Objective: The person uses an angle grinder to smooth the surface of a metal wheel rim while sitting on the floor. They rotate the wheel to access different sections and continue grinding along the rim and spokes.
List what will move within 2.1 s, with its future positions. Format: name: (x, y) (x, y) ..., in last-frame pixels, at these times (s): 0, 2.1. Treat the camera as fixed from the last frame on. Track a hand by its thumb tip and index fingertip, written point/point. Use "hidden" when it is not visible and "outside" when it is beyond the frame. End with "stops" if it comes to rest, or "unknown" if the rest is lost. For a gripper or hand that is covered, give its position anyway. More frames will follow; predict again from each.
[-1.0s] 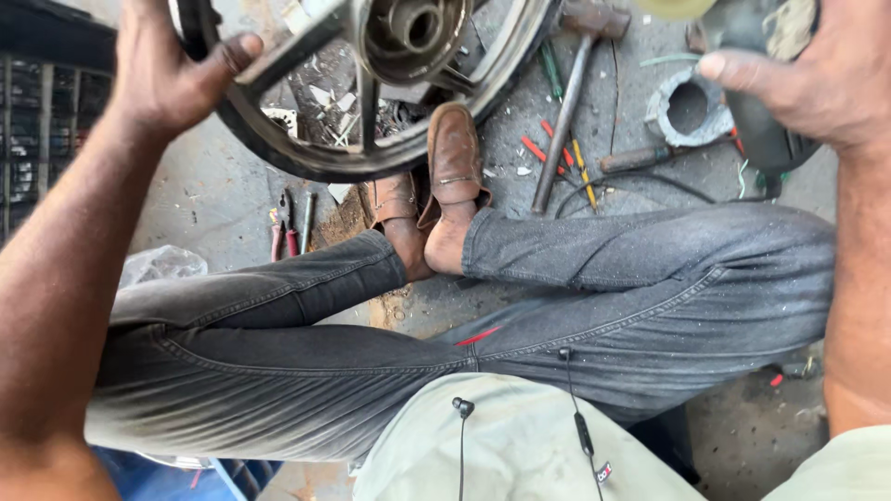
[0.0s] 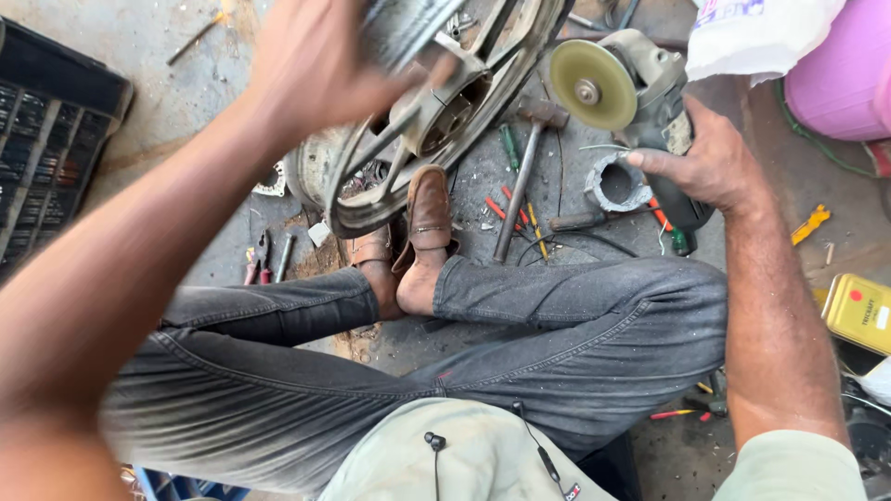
spoked metal wheel rim: (439, 97) (454, 56)
angle grinder with yellow-green disc: (654, 125) (617, 98)
left hand: (438, 71)/outside (484, 25)/outside
right hand: (631, 159)/(654, 109) (594, 139)/(623, 98)

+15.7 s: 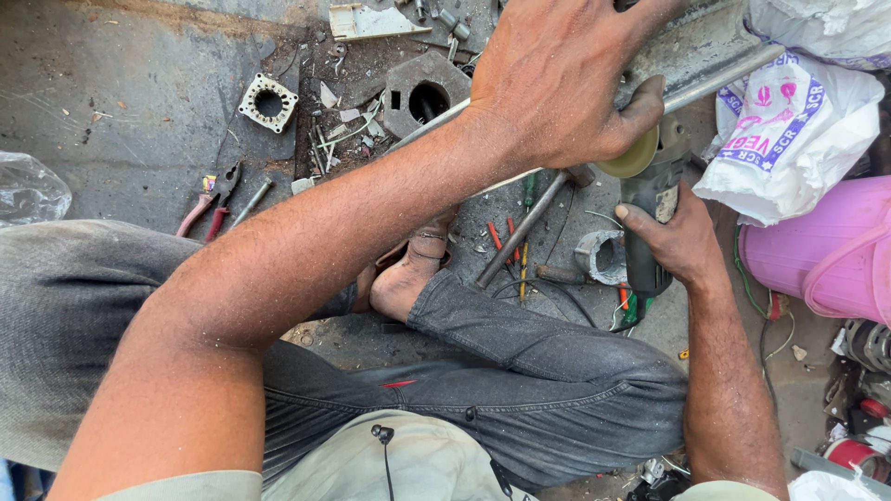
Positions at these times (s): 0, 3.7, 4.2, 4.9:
spoked metal wheel rim: (679, 53) (525, 118) (518, 119) (485, 103)
angle grinder with yellow-green disc: (650, 189) (727, 228) (791, 240) (760, 239)
left hand: (644, 92)/outside (560, 76)/outside (539, 55)/outside (418, 23)/outside
right hand: (620, 210)/(642, 185) (697, 257)/(705, 229) (763, 259)/(772, 223) (731, 261)/(736, 237)

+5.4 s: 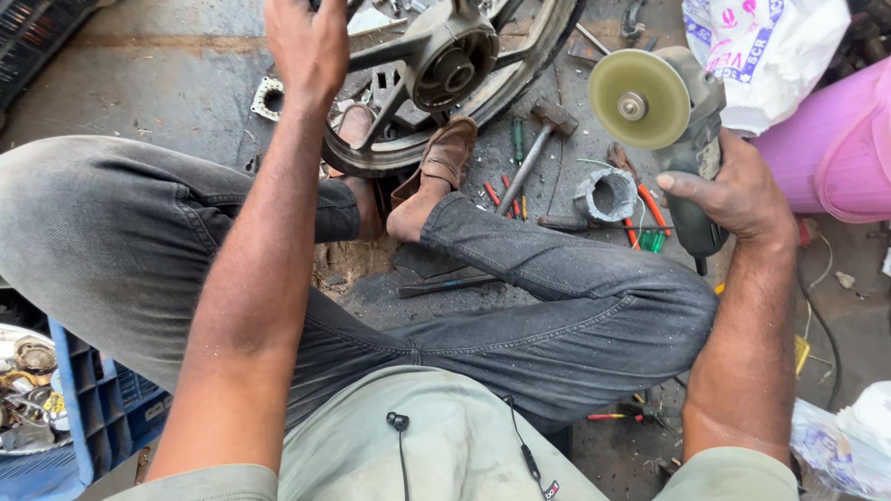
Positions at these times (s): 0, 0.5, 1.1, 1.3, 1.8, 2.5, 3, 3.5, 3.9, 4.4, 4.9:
angle grinder with yellow-green disc: (689, 150) (738, 132) (686, 122) (635, 119) (571, 134) (566, 130) (568, 122) stops
right hand: (663, 180)/(680, 131) (712, 154)/(716, 140) (655, 162)/(674, 91) (613, 166)/(637, 108) (549, 168)/(591, 113) (536, 161)/(569, 129) (539, 156)/(570, 125) (537, 154)/(567, 124) stops

